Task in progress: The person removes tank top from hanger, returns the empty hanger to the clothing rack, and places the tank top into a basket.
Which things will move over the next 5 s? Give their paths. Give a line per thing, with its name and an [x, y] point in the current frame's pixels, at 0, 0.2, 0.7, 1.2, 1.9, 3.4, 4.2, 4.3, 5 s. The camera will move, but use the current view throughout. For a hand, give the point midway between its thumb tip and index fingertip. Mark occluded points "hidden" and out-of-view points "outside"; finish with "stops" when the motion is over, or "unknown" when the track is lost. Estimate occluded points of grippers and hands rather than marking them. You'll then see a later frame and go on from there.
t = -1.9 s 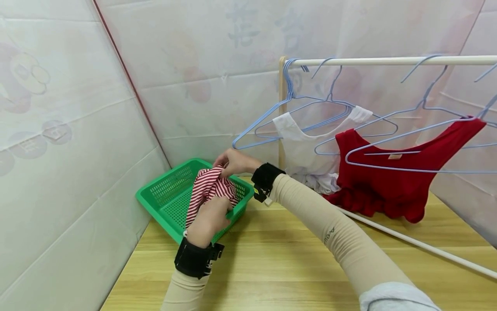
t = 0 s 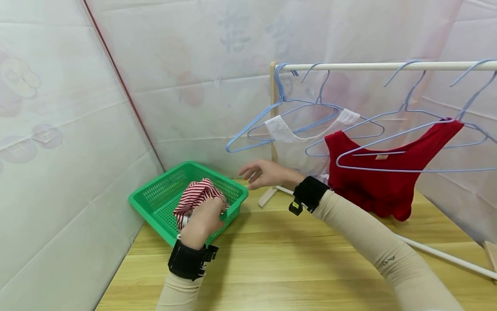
red tank top: [378, 179] [378, 179] [378, 179] [378, 179] [378, 179] [378, 179] [371, 180] [371, 180] [369, 175]
right hand: [246, 182] [254, 182] [270, 179] [284, 170] [312, 159] [403, 113] [407, 104] [407, 103] [409, 96]

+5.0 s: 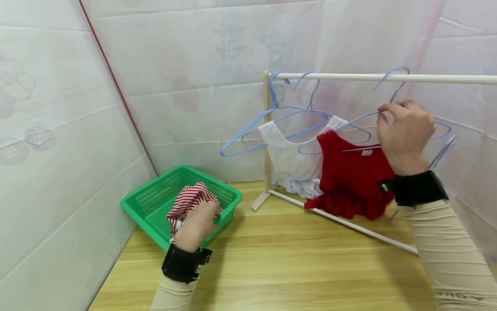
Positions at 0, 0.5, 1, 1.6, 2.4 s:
red tank top: [356, 177] [357, 173] [359, 175] [354, 182] [347, 188]
blue wire hanger: [381, 130] [379, 120] [380, 125] [368, 137] [355, 149]
right hand: [391, 104] [394, 96] [392, 97] [377, 114] [358, 130]

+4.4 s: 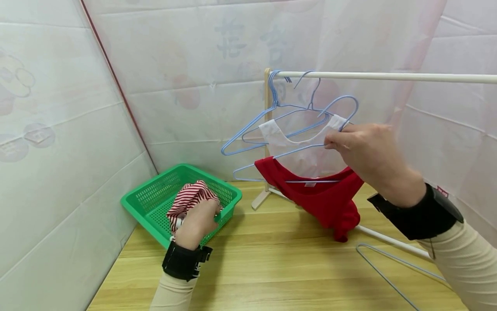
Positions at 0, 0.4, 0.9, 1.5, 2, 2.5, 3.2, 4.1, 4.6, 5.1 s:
red tank top: [323, 199] [320, 208] [320, 216] [320, 219] stops
blue wire hanger: [325, 162] [320, 174] [318, 187] [313, 194] [310, 200] [310, 200] [307, 202] [305, 205] [306, 203] [309, 199]
left hand: [219, 223] [218, 225] [220, 223] [220, 222] [219, 223] [222, 221] [248, 213] [269, 212] [262, 212] [256, 211]
right hand: [330, 147] [324, 161] [321, 174] [316, 181] [312, 186] [312, 187] [311, 189] [308, 192] [312, 189] [315, 185]

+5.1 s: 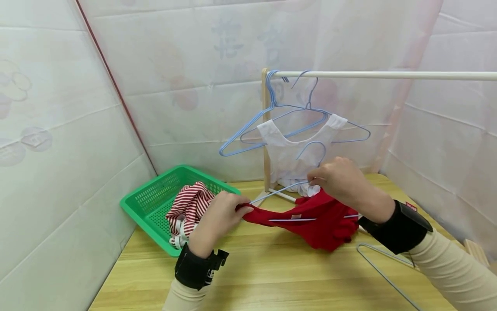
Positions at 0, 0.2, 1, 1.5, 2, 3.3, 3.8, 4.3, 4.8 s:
blue wire hanger: [308, 200] [308, 200] [314, 195] [316, 194] [319, 192] [311, 190] [302, 191] [293, 189] [282, 185]
left hand: [255, 212] [253, 212] [249, 210] [246, 211] [243, 210] [246, 209] [248, 211] stops
right hand: [314, 186] [314, 184] [323, 181] [324, 178] [326, 175] [319, 175] [311, 176] [303, 175] [296, 167]

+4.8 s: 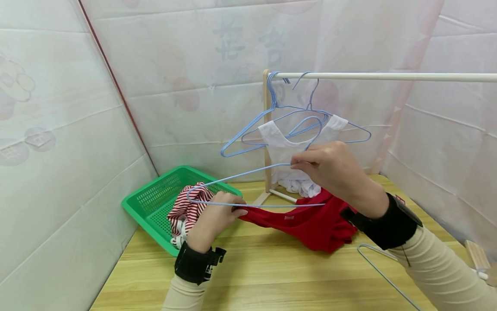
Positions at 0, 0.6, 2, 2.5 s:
blue wire hanger: [283, 185] [279, 181] [325, 176] [347, 167]
left hand: [249, 213] [250, 216] [273, 225] [283, 225]
right hand: [297, 168] [295, 163] [337, 157] [358, 149]

